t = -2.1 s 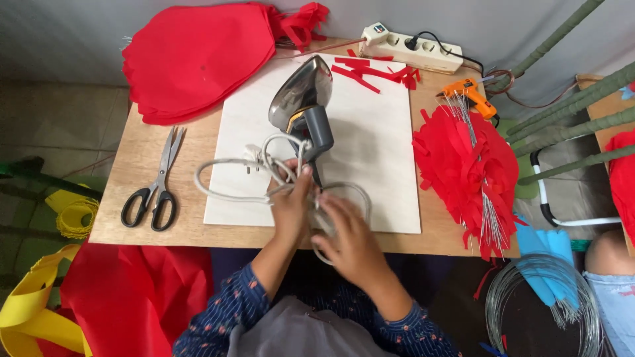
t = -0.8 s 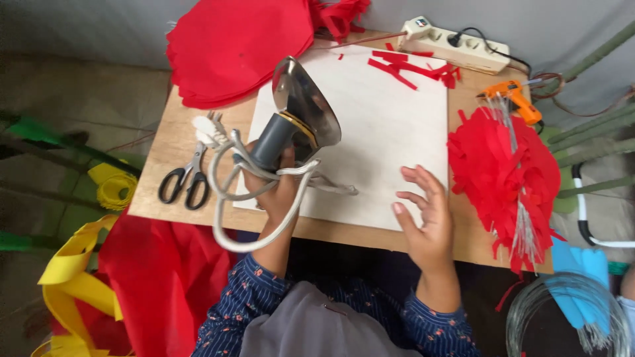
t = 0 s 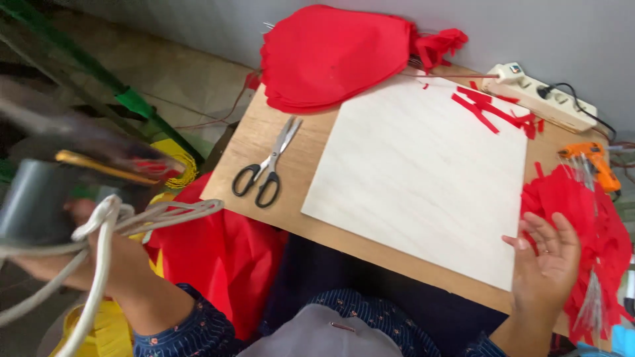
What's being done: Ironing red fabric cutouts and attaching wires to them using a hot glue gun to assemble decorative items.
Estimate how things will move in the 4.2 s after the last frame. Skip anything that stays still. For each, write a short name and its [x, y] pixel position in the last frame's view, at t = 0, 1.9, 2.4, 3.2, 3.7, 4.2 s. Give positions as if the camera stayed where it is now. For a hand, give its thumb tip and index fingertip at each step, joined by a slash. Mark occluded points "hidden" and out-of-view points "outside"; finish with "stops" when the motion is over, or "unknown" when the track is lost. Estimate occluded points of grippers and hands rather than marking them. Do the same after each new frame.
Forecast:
grey clothes iron with cord: [65, 174] [178, 77] [176, 86] [194, 82] stops
left hand: [77, 207]/[17, 248] [180, 82]/[168, 95] [183, 94]/[168, 111] [193, 74]/[194, 80] [363, 213]/[373, 186] [409, 246]/[429, 228]

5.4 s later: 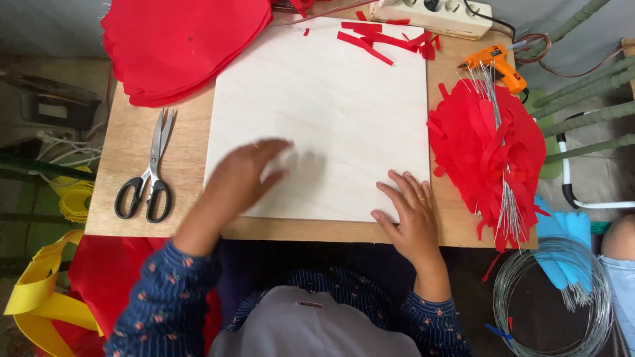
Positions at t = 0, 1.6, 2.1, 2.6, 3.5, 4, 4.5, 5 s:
stack of red fabric petals: [181, 45] hidden hidden hidden [342, 130] [334, 134] [338, 127] [338, 127]
bunch of red fabric strips: outside outside outside outside outside outside [233, 10] outside
right hand: [371, 212]/[378, 185] [376, 205]/[381, 182] [375, 207]/[382, 183] [375, 207]/[383, 183] [384, 141]/[408, 103] [326, 56]/[315, 14] [241, 2]/outside outside

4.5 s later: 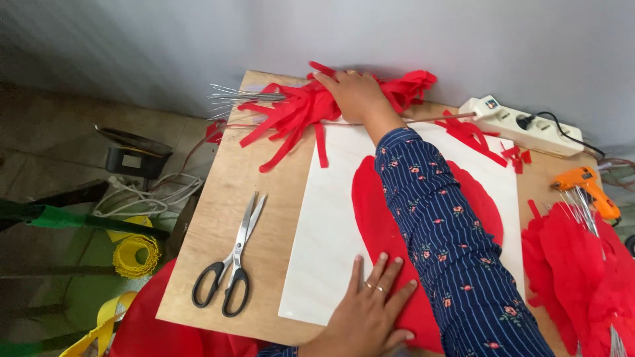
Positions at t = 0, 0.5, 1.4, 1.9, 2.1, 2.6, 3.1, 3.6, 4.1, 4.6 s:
bunch of red fabric strips: [322, 102] [337, 55] [253, 269] [259, 249] stops
bundle of thin metal wires: [246, 96] [246, 96] [246, 96] [286, 96] [289, 98] [294, 94] [313, 76] [343, 192] [332, 231] [341, 237]
left hand: [416, 335]/[416, 281] [412, 333]/[414, 281] [415, 335]/[414, 283] [411, 331]/[413, 283] [410, 332]/[413, 284] [410, 332]/[412, 284] [410, 331]/[413, 281] [369, 339]/[373, 321] [347, 330]/[341, 311] outside/[420, 346]
right hand: [338, 102]/[315, 74] [355, 47]/[350, 45] [295, 212]/[240, 200] [358, 99]/[346, 95] [361, 102]/[358, 100] [365, 99]/[365, 98] [377, 123]/[385, 123] [373, 272]/[371, 233] [344, 285]/[357, 291] [451, 303]/[441, 318]

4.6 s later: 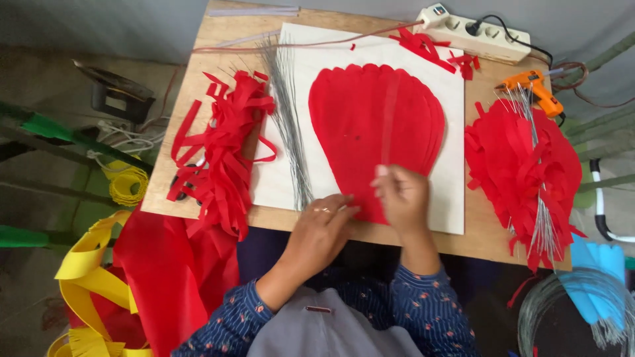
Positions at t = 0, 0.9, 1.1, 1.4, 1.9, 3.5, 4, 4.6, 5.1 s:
stack of red fabric petals: [375, 137] [375, 137] [375, 137] [375, 137] [386, 118] [295, 302] [254, 293] [267, 261] [273, 259]
single red fabric petal: hidden [375, 135] [375, 136] [367, 144] [374, 139] hidden [397, 140] [396, 144] [387, 144]
single thin metal wire: [388, 129] [348, 164] [338, 173] hidden hidden hidden [283, 229] [301, 235] [381, 157]
left hand: [351, 226]/[356, 205] [339, 211]/[332, 192] [342, 215]/[333, 192] [348, 211]/[329, 186] [349, 155]/[341, 148] [261, 283]/[267, 268] [225, 297]/[224, 289] [244, 255]/[232, 247] [251, 275]/[206, 267]
right hand: [383, 169]/[376, 184] [364, 221]/[363, 200] [374, 203]/[370, 200] [416, 188]/[409, 182] [415, 180]/[412, 172] unknown

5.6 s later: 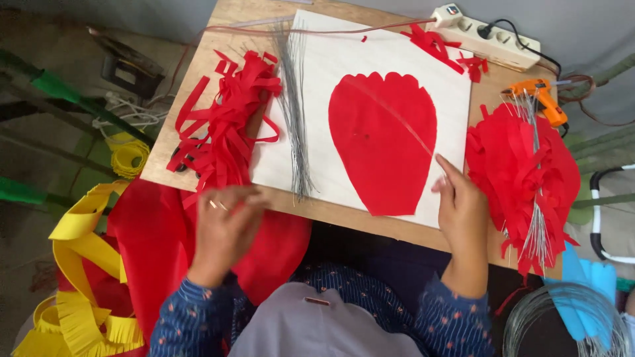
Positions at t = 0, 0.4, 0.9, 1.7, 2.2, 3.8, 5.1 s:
single thin metal wire: [395, 117] [378, 161] [393, 148] [393, 160] stops
orange hot glue gun: [539, 96] [539, 96] [539, 96] [539, 96] [538, 93] outside hidden
left hand: [259, 210]/[268, 206] [222, 126]/[213, 106] [228, 110]/[226, 98] [240, 106]/[241, 91] [146, 195]/[142, 182] [518, 237]/[566, 217] [513, 232]/[561, 210]
right hand: [444, 185]/[438, 155] [418, 222]/[417, 195] [397, 216]/[395, 187] [585, 135]/[580, 132] [554, 118]/[562, 110] outside unknown

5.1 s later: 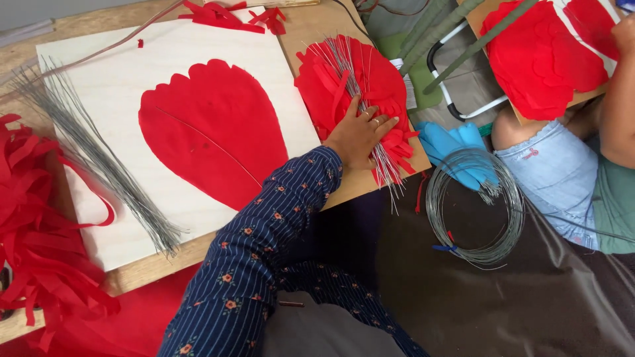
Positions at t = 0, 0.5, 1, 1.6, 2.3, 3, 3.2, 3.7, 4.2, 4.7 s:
bundle of thin metal wires: [101, 164] [101, 164] [101, 164] [101, 164] [101, 164] [84, 169] [80, 172] [85, 182] stops
single thin metal wire: [236, 161] [236, 161] [236, 161] [236, 161] [236, 161] [236, 161] [236, 161] [236, 161] [236, 161] [196, 197]
orange hot glue gun: hidden hidden [510, 59] [379, 203] [274, 160] [290, 160] [288, 162] [293, 159] [290, 161] [288, 160]
left hand: [375, 160]/[397, 121] [387, 164]/[416, 116] [327, 289]/[336, 264] [242, 239]/[233, 209] [221, 257]/[212, 235] [170, 259]/[155, 250] [167, 265]/[146, 256] [223, 236]/[202, 208] [216, 239]/[192, 214] [218, 232]/[200, 206]

